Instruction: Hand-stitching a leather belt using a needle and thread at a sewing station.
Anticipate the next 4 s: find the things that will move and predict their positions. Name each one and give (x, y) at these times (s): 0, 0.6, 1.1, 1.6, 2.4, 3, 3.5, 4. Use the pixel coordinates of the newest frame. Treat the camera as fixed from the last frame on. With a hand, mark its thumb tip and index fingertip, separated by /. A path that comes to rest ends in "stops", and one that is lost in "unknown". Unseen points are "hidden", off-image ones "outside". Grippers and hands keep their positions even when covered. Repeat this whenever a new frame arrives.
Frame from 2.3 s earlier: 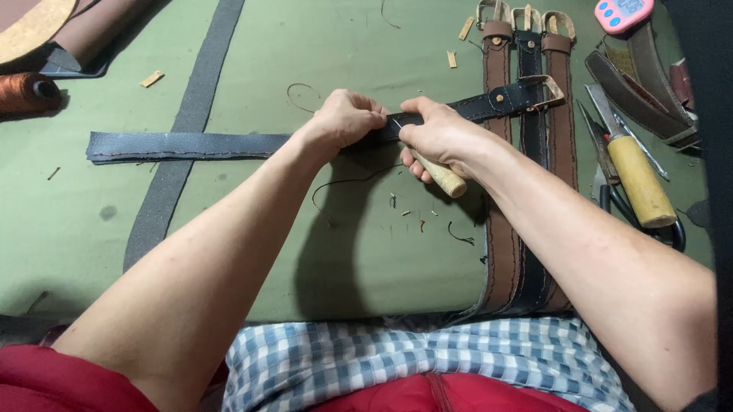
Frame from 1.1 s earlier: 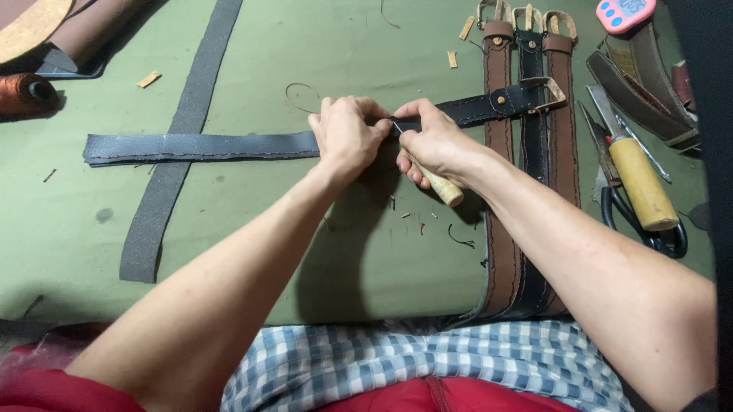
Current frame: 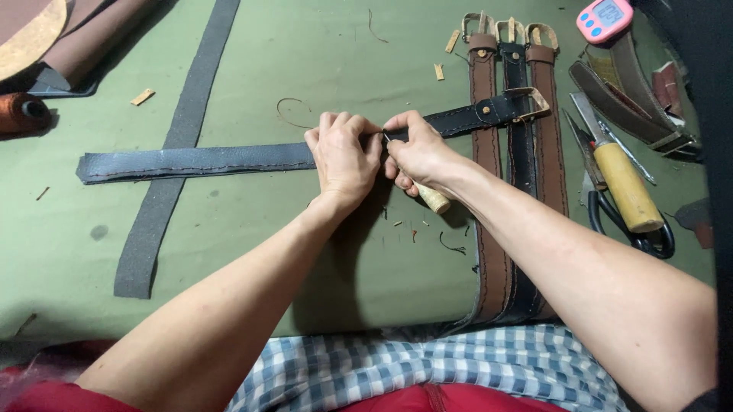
black leather belt with gold buckle: (338, 150) (338, 149) (340, 152) (340, 149) (342, 148) (359, 145) (348, 147) (348, 147)
awl with pale wooden handle: (424, 188) (413, 159) (409, 159) (413, 169) (414, 164) (413, 173) stops
thin brown thread: (291, 100) (291, 100) (291, 100) (291, 100) (291, 100) (372, 119) (376, 112) (371, 107)
left hand: (379, 141)/(375, 138) (379, 135)/(374, 135) (378, 137)/(374, 137) (383, 134)/(375, 136) (386, 131)/(382, 130) (369, 115)/(366, 108) (374, 112)/(367, 121) (367, 112)/(358, 119)
right hand: (393, 144)/(390, 128) (409, 155)/(409, 157) (409, 156)/(412, 154) (398, 152)/(400, 168) (404, 139)/(405, 126) (397, 143)/(402, 124) (401, 145)/(401, 119) (401, 146)/(401, 118)

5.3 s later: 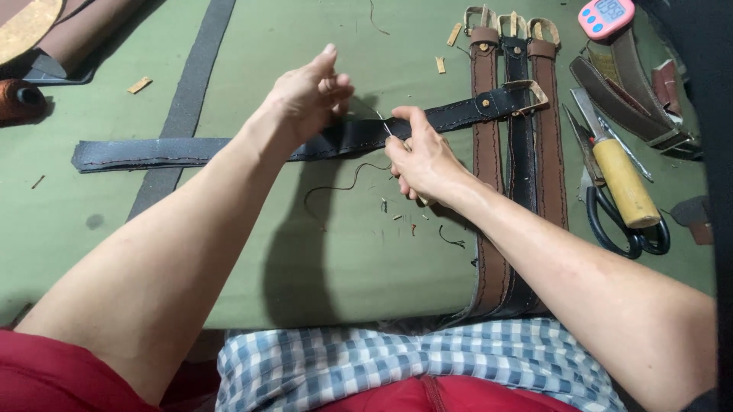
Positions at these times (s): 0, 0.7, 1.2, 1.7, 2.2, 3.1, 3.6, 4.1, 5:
black leather belt with gold buckle: (341, 141) (347, 145) (356, 140) (359, 136) (354, 140) (351, 140) (352, 140) (356, 141) (343, 147)
awl with pale wooden handle: (408, 160) (406, 167) (411, 168) (418, 168) (419, 166) (409, 161) (408, 153) (413, 152) (413, 132)
thin brown thread: (364, 105) (373, 122) (373, 120) (375, 120) (379, 112) (376, 110) (379, 112) (383, 111) (385, 144)
left hand: (335, 46)/(331, 68) (370, 127)/(366, 122) (369, 120)/(364, 123) (367, 115)/(363, 117) (377, 117)/(375, 113) (373, 116)/(369, 119) (377, 117)/(371, 105) (377, 112)/(373, 107) (381, 142)/(373, 127)
right hand: (396, 140)/(397, 112) (395, 142)/(393, 125) (397, 143)/(383, 123) (402, 135)/(395, 113) (403, 135)/(388, 109) (393, 124)/(385, 105) (392, 120)/(393, 100) (394, 122)/(400, 106) (398, 142)/(395, 144)

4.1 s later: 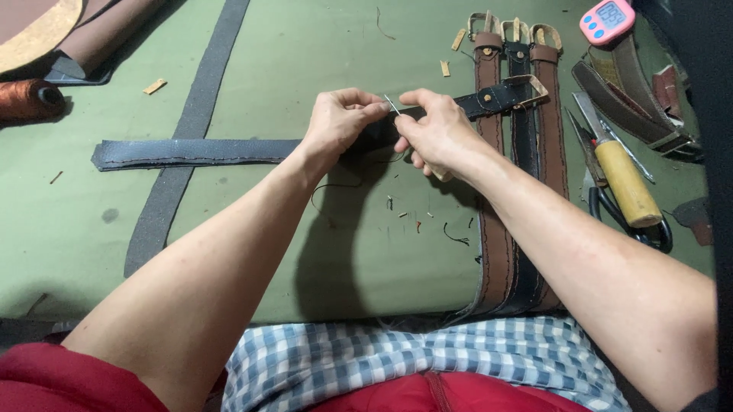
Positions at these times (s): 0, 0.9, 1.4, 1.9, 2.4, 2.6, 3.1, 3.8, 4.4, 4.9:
awl with pale wooden handle: (420, 149) (420, 130) (420, 128) (425, 125) (414, 123) (409, 121) (413, 134) (420, 152) (420, 158) (419, 158)
thin brown thread: (391, 110) (393, 141) (392, 140) (389, 126) stops
left hand: (385, 111)/(381, 106) (389, 140)/(380, 126) (379, 131)/(374, 118) (376, 129)/(373, 131) (379, 129)/(378, 130) (380, 127)/(379, 128) (384, 127)/(382, 121) (368, 130)/(385, 121) (381, 126)/(381, 123) (384, 116)/(377, 118)
right hand: (402, 119)/(408, 104) (405, 139)/(403, 141) (407, 137)/(402, 139) (406, 127)/(402, 128) (400, 132)/(394, 135) (395, 134)/(390, 135) (390, 127)/(389, 125) (389, 124)/(397, 123) stops

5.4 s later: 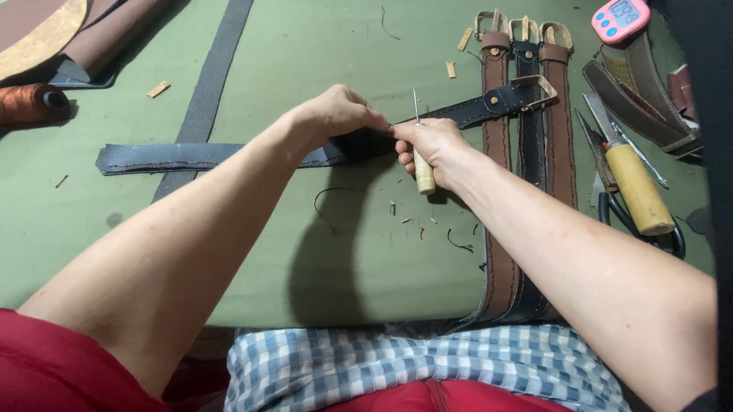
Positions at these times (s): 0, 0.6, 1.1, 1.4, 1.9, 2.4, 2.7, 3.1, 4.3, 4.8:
black leather belt with gold buckle: (353, 145) (338, 148) (349, 147) (349, 148) (345, 148) (362, 148) (365, 147) (355, 146) (349, 150) (348, 148)
awl with pale wooden handle: (423, 164) (423, 160) (457, 134) stops
thin brown thread: (389, 129) (348, 125) (368, 126) (360, 125) (320, 124) (288, 128) (286, 129) (359, 132) (343, 126) (343, 124)
left hand: (390, 125)/(379, 125) (172, 140)/(183, 157) (361, 126)/(344, 115) (339, 122)/(335, 129) (261, 95)/(253, 109) (381, 127)/(380, 125) (370, 127)/(369, 131) (349, 127)/(347, 127) (326, 134)/(319, 129) (325, 127)/(321, 122)
right hand: (387, 131)/(396, 133) (390, 126)/(386, 133) (427, 125)/(433, 120) (427, 124)/(433, 119) (426, 124)/(432, 120) (426, 124)/(433, 119) (427, 124)/(434, 119) (427, 125)/(434, 120) (434, 127)/(435, 122) (434, 126)/(435, 121)

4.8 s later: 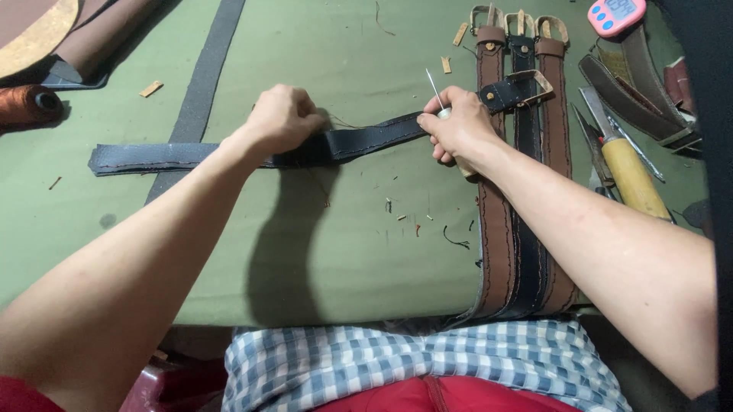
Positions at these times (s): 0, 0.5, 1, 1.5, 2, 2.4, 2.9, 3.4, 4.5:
black leather belt with gold buckle: (341, 144) (351, 142) (381, 136) (377, 138) (359, 142) (345, 145) (349, 144) (363, 143) (346, 147)
awl with pale wooden handle: (450, 126) (452, 128) (451, 129) (451, 128) (451, 128) (452, 129) (450, 126) (449, 126) (428, 167)
thin brown thread: (337, 120) (331, 196) (341, 209) (342, 220) (371, 164) (402, 162) (395, 198) stops
left hand: (319, 123)/(315, 119) (339, 183)/(338, 179) (377, 151)/(355, 146) (352, 146)/(351, 150) (348, 170)/(342, 170) (408, 191)/(403, 190) (346, 118)/(353, 116) (367, 133)/(364, 119) (378, 133)/(377, 126)
right hand: (427, 121)/(429, 116) (427, 123)/(429, 118) (425, 122)/(429, 117) (426, 120)/(430, 116) (427, 120)/(430, 116) (427, 121)/(429, 117) (421, 119)/(431, 114) (425, 122)/(427, 117) (388, 132)/(403, 111)

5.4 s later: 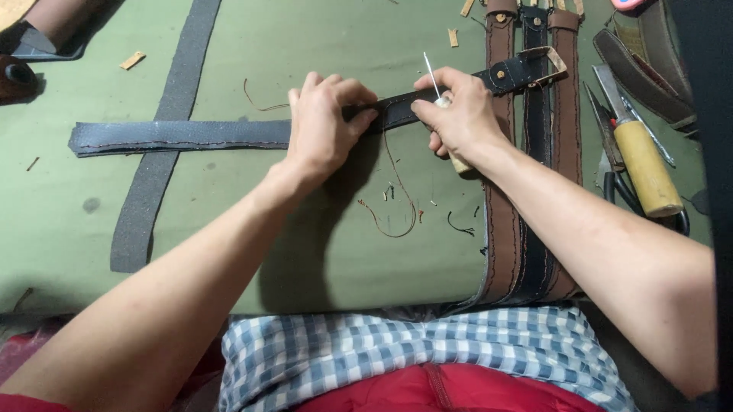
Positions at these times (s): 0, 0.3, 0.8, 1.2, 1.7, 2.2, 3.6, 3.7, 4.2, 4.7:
awl with pale wooden handle: (447, 118) (448, 118) (451, 125) (438, 148) (434, 158) (432, 159) (428, 168) (428, 170) (433, 160) (417, 136)
left hand: (374, 112)/(374, 103) (368, 107)/(366, 92) (377, 104)/(378, 109) (385, 105)/(384, 104) (381, 103)/(378, 103) (378, 108)/(378, 107) (385, 120)/(383, 118) (383, 117)/(380, 114) stops
right hand: (416, 106)/(418, 91) (422, 106)/(424, 96) (425, 104)/(423, 96) (409, 108)/(407, 83) (406, 124)/(401, 91) (407, 127)/(399, 93) (400, 114)/(395, 106) (398, 113)/(397, 101) (393, 115)/(416, 82) (400, 144)/(409, 86)

